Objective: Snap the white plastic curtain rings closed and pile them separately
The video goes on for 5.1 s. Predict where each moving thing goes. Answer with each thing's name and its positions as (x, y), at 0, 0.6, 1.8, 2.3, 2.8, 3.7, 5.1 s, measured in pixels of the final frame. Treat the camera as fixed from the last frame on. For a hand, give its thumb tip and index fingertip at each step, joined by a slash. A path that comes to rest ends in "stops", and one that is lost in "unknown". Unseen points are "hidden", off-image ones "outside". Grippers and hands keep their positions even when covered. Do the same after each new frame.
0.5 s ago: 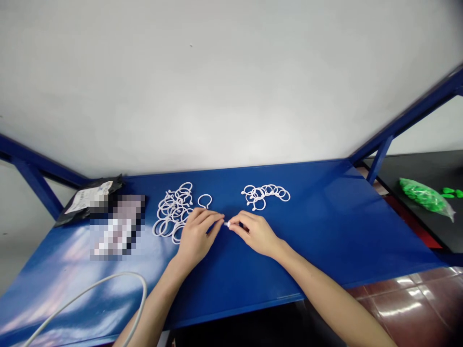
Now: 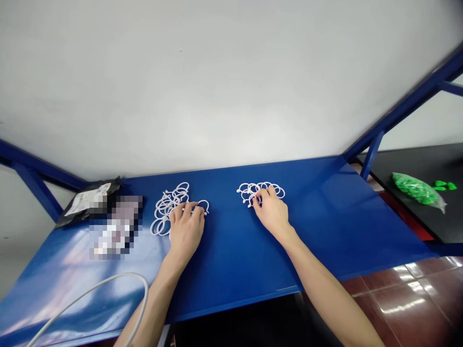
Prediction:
white plastic curtain ring: (243, 214) (264, 208) stops
white plastic curtain ring: (203, 206) (224, 223) (225, 228) (265, 195) stops
white plastic curtain ring: hidden hidden hidden hidden (181, 201) (226, 222) (257, 201)
left hand: (202, 212)/(203, 212) (219, 223)/(223, 221) (221, 227)/(227, 232) (179, 205)/(185, 193) (188, 203)/(189, 203) (223, 223)/(227, 222) (205, 211)/(207, 209)
right hand: (256, 198)/(258, 197) (226, 225)/(223, 220) (228, 227)/(224, 230) (261, 195)/(263, 194) (256, 193)/(256, 191) (229, 222)/(226, 224) (251, 198)/(250, 197)

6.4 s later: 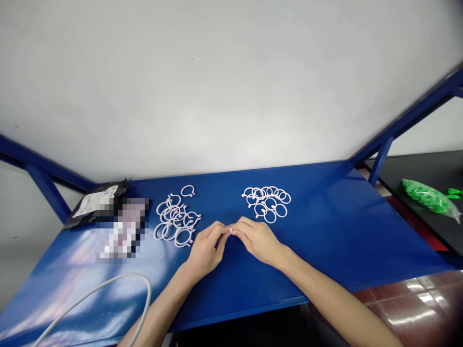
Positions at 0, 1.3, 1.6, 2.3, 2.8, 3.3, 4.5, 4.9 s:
white plastic curtain ring: hidden (204, 217) (217, 224) (230, 230) (231, 231) (268, 201) hidden hidden
white plastic curtain ring: hidden hidden (190, 218) (190, 218) (190, 218) (193, 216) (230, 229) (231, 232)
left hand: (227, 233)/(231, 236) (204, 220)/(207, 215) (215, 227)/(218, 223) (228, 231)/(231, 230) (228, 232)/(233, 232) (204, 215)/(200, 203) (228, 229)/(230, 228) (229, 234)/(232, 234)
right hand: (234, 230)/(230, 233) (250, 210)/(246, 206) (229, 234)/(223, 223) (233, 230)/(230, 233) (234, 231)/(231, 235) (263, 198)/(263, 200) (234, 229)/(228, 231) (234, 231)/(231, 235)

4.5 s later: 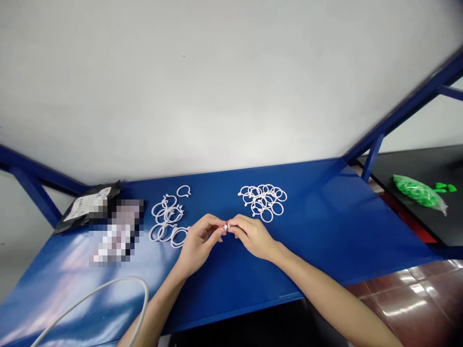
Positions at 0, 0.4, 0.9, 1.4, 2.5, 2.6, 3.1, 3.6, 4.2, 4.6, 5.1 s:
white plastic curtain ring: (226, 227) (228, 230) (236, 211) (251, 207) hidden hidden hidden hidden hidden hidden hidden
white plastic curtain ring: hidden hidden hidden hidden (226, 232) (227, 233) (233, 217) (254, 205) hidden hidden hidden
white plastic curtain ring: hidden hidden hidden hidden (186, 213) (186, 213) (186, 213) (191, 213) (226, 227) stops
left hand: (224, 228)/(226, 227) (225, 232)/(228, 233) (209, 218)/(215, 210) (183, 215)/(183, 207) (222, 228)/(226, 230) (222, 230)/(228, 233) (213, 218)/(215, 210) (197, 215)/(196, 208) (224, 227)/(231, 224) (224, 227)/(226, 225) (224, 231)/(232, 230)
right hand: (230, 228)/(225, 230) (230, 230)/(227, 234) (235, 218)/(234, 218) (248, 205)/(246, 200) (229, 229)/(226, 233) (229, 231)/(228, 235) (232, 222)/(231, 222) (251, 205)/(250, 204) (231, 226)/(226, 222) (231, 226)/(226, 227) (230, 231)/(229, 235)

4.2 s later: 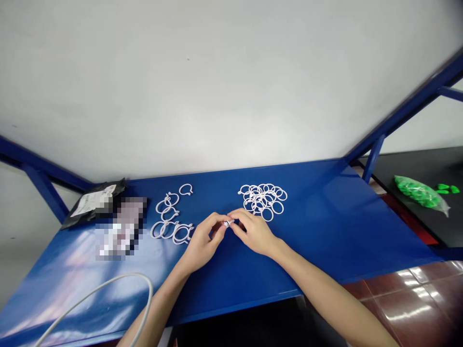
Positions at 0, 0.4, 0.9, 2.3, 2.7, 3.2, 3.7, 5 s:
white plastic curtain ring: (185, 190) (185, 190) (185, 190) (225, 228) (227, 225) (228, 228) (231, 219) hidden
white plastic curtain ring: hidden hidden hidden (181, 233) (181, 233) (181, 233) hidden (230, 220)
left hand: (225, 225)/(231, 222) (225, 224)/(227, 222) (225, 228)/(233, 227) (222, 222)/(223, 221) (224, 223)/(226, 220) (226, 229)/(227, 232) (216, 223)/(222, 220) (232, 221)/(230, 222)
right hand: (231, 223)/(227, 219) (232, 223)/(227, 225) (231, 228)/(230, 233) (230, 224)/(229, 224) (228, 224)/(227, 225) (230, 227)/(226, 230) (232, 223)/(230, 223) (234, 217)/(232, 221)

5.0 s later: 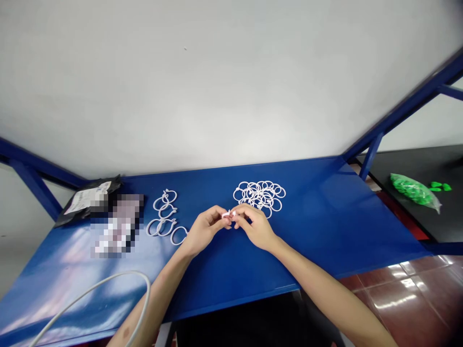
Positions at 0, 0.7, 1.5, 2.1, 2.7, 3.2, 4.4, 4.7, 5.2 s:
white plastic curtain ring: (229, 217) (229, 222) (230, 227) (272, 192) hidden hidden hidden hidden hidden
white plastic curtain ring: (160, 203) (160, 203) (160, 203) (161, 203) (200, 205) (227, 221) (227, 226) (227, 226) (256, 198)
white plastic curtain ring: (166, 211) (166, 211) (166, 211) (166, 211) (166, 211) (166, 211) (166, 211) (166, 211) (189, 212)
left hand: (231, 218)/(229, 219) (227, 217)/(225, 214) (229, 224)/(229, 230) (171, 199)/(165, 195) (200, 207)/(198, 210) (223, 217)/(223, 219) (223, 226)/(229, 231) (223, 227)/(231, 231) (179, 210)/(172, 200)
right hand: (233, 215)/(231, 219) (232, 217)/(227, 216) (231, 225)/(229, 231) (269, 190)/(269, 191) (245, 203)/(243, 198) (229, 219)/(229, 221) (230, 227)/(229, 232) (229, 227)/(229, 233) (253, 199)/(252, 198)

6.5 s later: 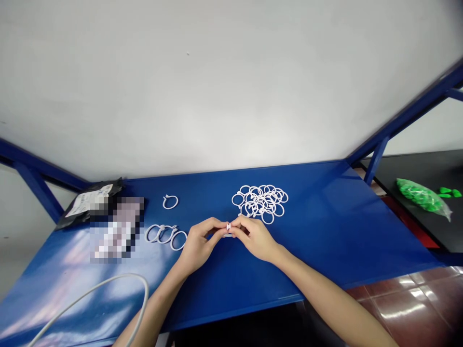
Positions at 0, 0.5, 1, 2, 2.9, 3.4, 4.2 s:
white plastic curtain ring: (229, 230) (229, 234) (261, 200) hidden hidden hidden hidden
white plastic curtain ring: (171, 201) (171, 201) (172, 201) (229, 230) (233, 223) (262, 203) hidden
white plastic curtain ring: (179, 240) (179, 240) (179, 240) (179, 240) (179, 240) (206, 228) (227, 229)
left hand: (227, 230)/(229, 229) (224, 233)/(231, 237) (186, 209)/(178, 201) (226, 224)/(227, 226) (221, 226)/(222, 219) (217, 225)/(219, 217) (224, 227)/(226, 229)
right hand: (230, 228)/(229, 233) (230, 234)/(230, 239) (257, 201)/(255, 200) (226, 228)/(230, 229) (232, 225)/(233, 226) (260, 200)/(256, 195) (230, 229)/(224, 225)

